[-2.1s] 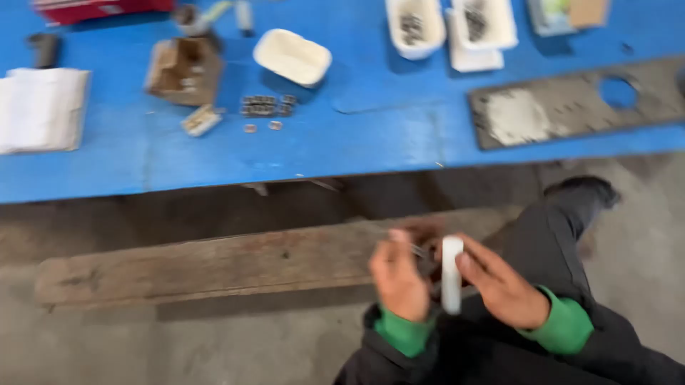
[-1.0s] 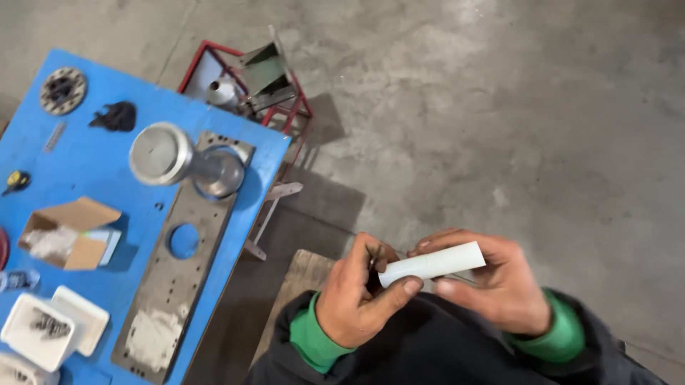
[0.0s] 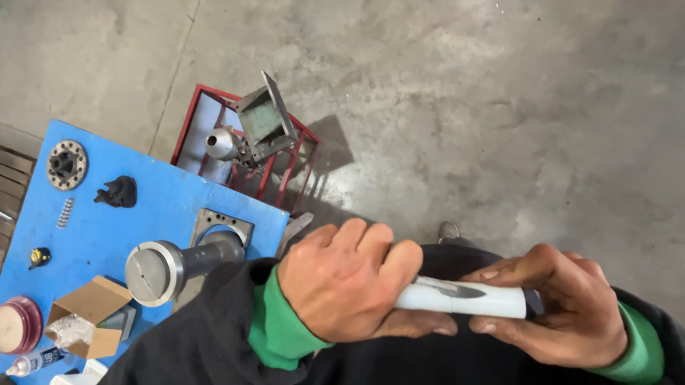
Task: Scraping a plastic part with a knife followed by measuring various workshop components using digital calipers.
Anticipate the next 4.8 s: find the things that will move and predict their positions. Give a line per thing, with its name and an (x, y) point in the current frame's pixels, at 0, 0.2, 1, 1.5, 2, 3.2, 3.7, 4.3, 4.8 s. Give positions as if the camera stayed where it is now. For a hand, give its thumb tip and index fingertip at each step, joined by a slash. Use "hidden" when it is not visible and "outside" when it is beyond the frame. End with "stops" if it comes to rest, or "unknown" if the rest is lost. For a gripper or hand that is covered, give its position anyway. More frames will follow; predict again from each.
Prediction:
white plastic cylinder: (456, 299) (460, 296) (476, 282) (488, 237) (547, 189) (576, 231) (519, 206) (494, 204) (492, 225)
metal scalpel knife: (424, 281) (424, 278) (430, 268) (435, 263) (484, 248) (481, 261) (461, 254) (470, 238) (447, 237)
left hand: (448, 327)/(383, 273) (454, 325)/(381, 271) (468, 310)/(385, 257) (438, 282)/(430, 269) (506, 254)/(462, 253) (496, 263)/(465, 267) (457, 258)/(438, 251) (478, 247)/(436, 249) (492, 282)/(414, 235)
right hand: (483, 321)/(499, 285) (489, 313)/(503, 281) (506, 301)/(512, 263) (518, 263)/(543, 235) (529, 243)/(516, 194) (522, 264)/(522, 214) (538, 246)/(496, 177) (511, 249)/(494, 180) (510, 244)/(507, 209)

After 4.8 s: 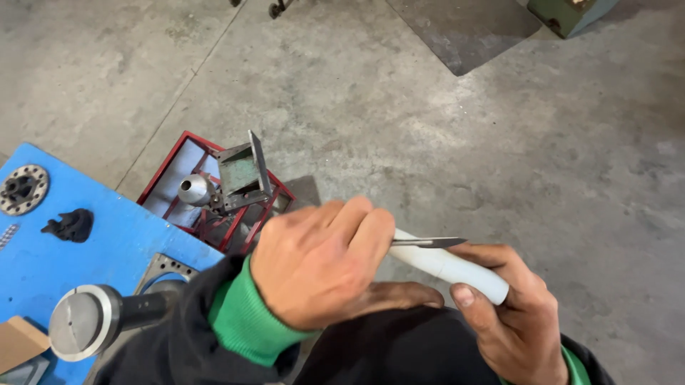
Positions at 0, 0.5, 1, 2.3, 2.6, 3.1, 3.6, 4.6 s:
white plastic cylinder: (444, 265) (441, 278) (447, 282) (449, 284) (448, 284) (451, 279) (453, 275) (453, 273)
metal scalpel knife: (402, 243) (412, 245) (414, 254) (414, 250) (416, 254) (416, 244) (419, 257) (416, 256)
left hand: (440, 292)/(373, 238) (425, 276)/(359, 237) (434, 299)/(360, 240) (430, 282)/(364, 236) (433, 306)/(367, 239) (436, 300)/(367, 235) (446, 300)/(367, 238) (440, 299)/(363, 236)
right hand: (459, 284)/(458, 252) (473, 297)/(458, 276) (479, 300)/(461, 266) (484, 295)/(453, 264) (480, 293)/(453, 270) (490, 284)/(449, 269) (495, 273)/(455, 262) (490, 272)/(448, 257)

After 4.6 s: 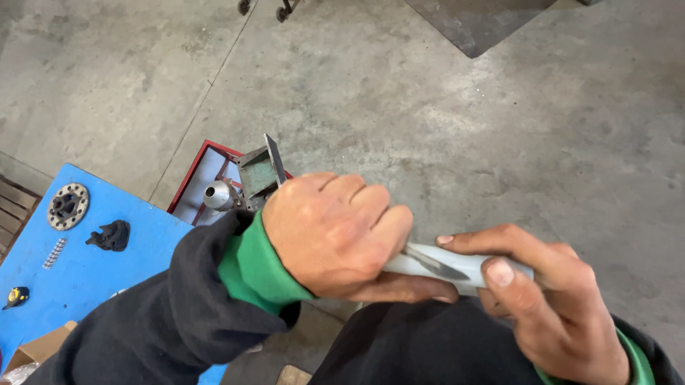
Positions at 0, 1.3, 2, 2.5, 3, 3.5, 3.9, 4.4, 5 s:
white plastic cylinder: (456, 267) (455, 265) (455, 269) (456, 268) (458, 266) (458, 266) (460, 264) (466, 186) (501, 204)
metal scalpel knife: (413, 253) (416, 246) (421, 239) (421, 235) (422, 234) (423, 234) (424, 233) (426, 242) (437, 233)
left hand: (443, 297)/(356, 237) (453, 295)/(364, 236) (451, 300)/(365, 229) (453, 292)/(364, 225) (444, 293)/(369, 224) (449, 290)/(375, 224) (447, 291)/(376, 220) (438, 251)/(413, 235) (448, 238)/(423, 236)
right hand: (497, 264)/(454, 250) (506, 252)/(458, 252) (503, 265)/(461, 257) (508, 269)/(464, 256) (494, 285)/(458, 256) (494, 278)/(457, 257) (496, 272)/(458, 254) (486, 220)/(486, 192) (473, 248)/(464, 204)

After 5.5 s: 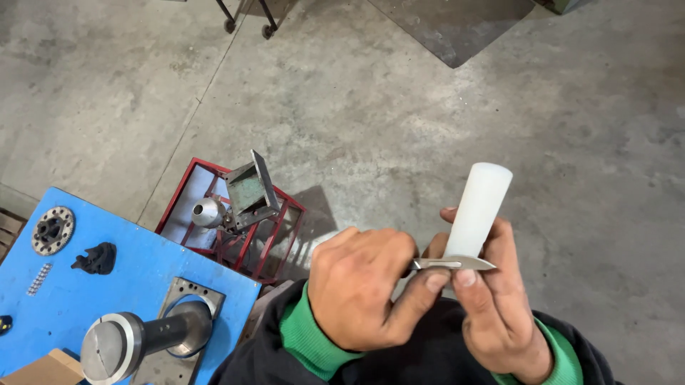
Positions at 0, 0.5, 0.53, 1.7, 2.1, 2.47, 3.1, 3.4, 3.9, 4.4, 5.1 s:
white plastic cylinder: (476, 217) (473, 231) (471, 232) (469, 263) (480, 279) (475, 285) (481, 284) (497, 294) (496, 294) (492, 289) (489, 282)
metal scalpel knife: (426, 263) (420, 255) (426, 260) (420, 274) (430, 281) (427, 286) (428, 284) (431, 287) stops
left hand: (436, 270)/(394, 271) (431, 262)/(393, 255) (432, 264)/(393, 256) (427, 278)/(419, 289) (472, 324)/(414, 297) (469, 322)/(397, 289) (473, 322)/(395, 287) (472, 326)/(400, 295) (470, 332)/(400, 294) (473, 327)/(394, 291) (475, 325)/(397, 289)
right hand: (461, 272)/(444, 236) (467, 278)/(454, 226) (467, 279)/(452, 226) (474, 297)/(457, 247) (476, 329)/(457, 260) (480, 346)/(455, 273) (467, 347)/(459, 272) (461, 353)/(476, 277) (459, 348)/(471, 283) (456, 348)/(471, 272) (454, 345)/(464, 273)

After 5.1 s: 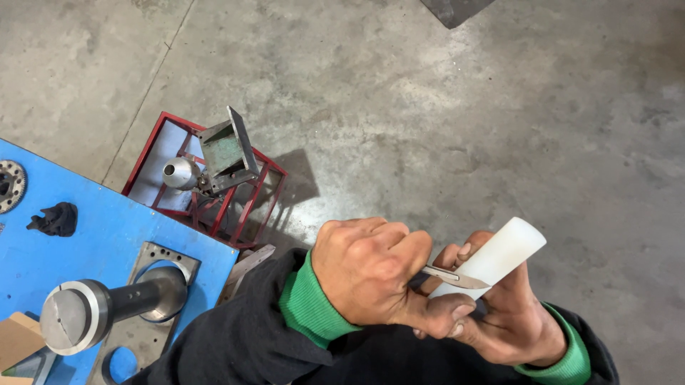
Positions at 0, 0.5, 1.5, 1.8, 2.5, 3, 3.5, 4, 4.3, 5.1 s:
white plastic cylinder: (488, 265) (494, 275) (493, 271) (476, 270) (468, 270) (473, 265) (470, 259) (508, 225) (499, 251) (461, 269)
metal scalpel knife: (435, 272) (431, 266) (431, 252) (428, 257) (430, 258) (430, 251) (422, 246) (434, 246) (419, 231) (420, 269)
left hand: (473, 309)/(395, 270) (473, 319)/(393, 264) (465, 286)/(470, 261) (453, 308)/(400, 243) (442, 289)/(394, 242) (432, 247)/(386, 238) (461, 291)/(386, 241) (433, 262)/(431, 266) (417, 239)/(423, 234) (400, 267)/(401, 253)
right hand: (446, 325)/(463, 254) (441, 333)/(464, 274) (466, 317)/(460, 227) (513, 316)/(447, 234) (513, 312)/(447, 232) (517, 294)/(423, 256) (515, 300)/(438, 232) (473, 252)/(458, 209) (475, 265)/(458, 208) (468, 335)/(461, 222)

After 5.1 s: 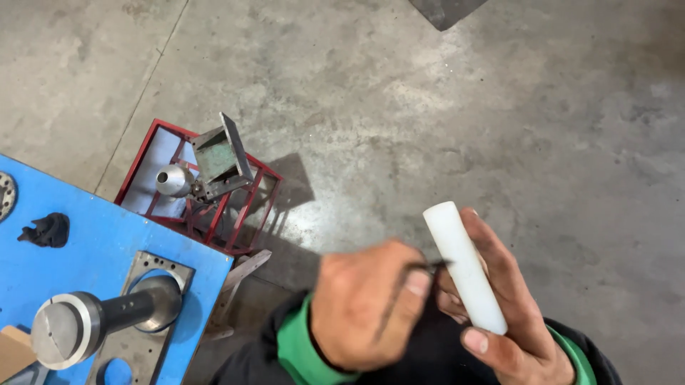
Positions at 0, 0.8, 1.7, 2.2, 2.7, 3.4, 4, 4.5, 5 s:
white plastic cylinder: (466, 268) (479, 260) (471, 265) (470, 267) (472, 271) (466, 280) (464, 286) (464, 309) (468, 315)
metal scalpel knife: (426, 266) (452, 268) (450, 275) (457, 289) (450, 280) (446, 288) (443, 293) (434, 298) (435, 301)
left hand: (406, 264)/(407, 250) (455, 275)/(434, 282) (447, 293)/(440, 270) (448, 308)/(444, 282) (449, 292)/(434, 283) (434, 304)/(413, 292) (418, 309)/(401, 290) (430, 341)/(397, 291) (435, 336)/(380, 291)
right hand: (472, 334)/(465, 222) (474, 286)/(481, 217) (462, 287)/(471, 223) (461, 290)/(465, 225) (471, 297)/(473, 229) (452, 299)/(435, 238) (452, 305)/(425, 247) (454, 329)/(433, 298) (459, 338)/(435, 304)

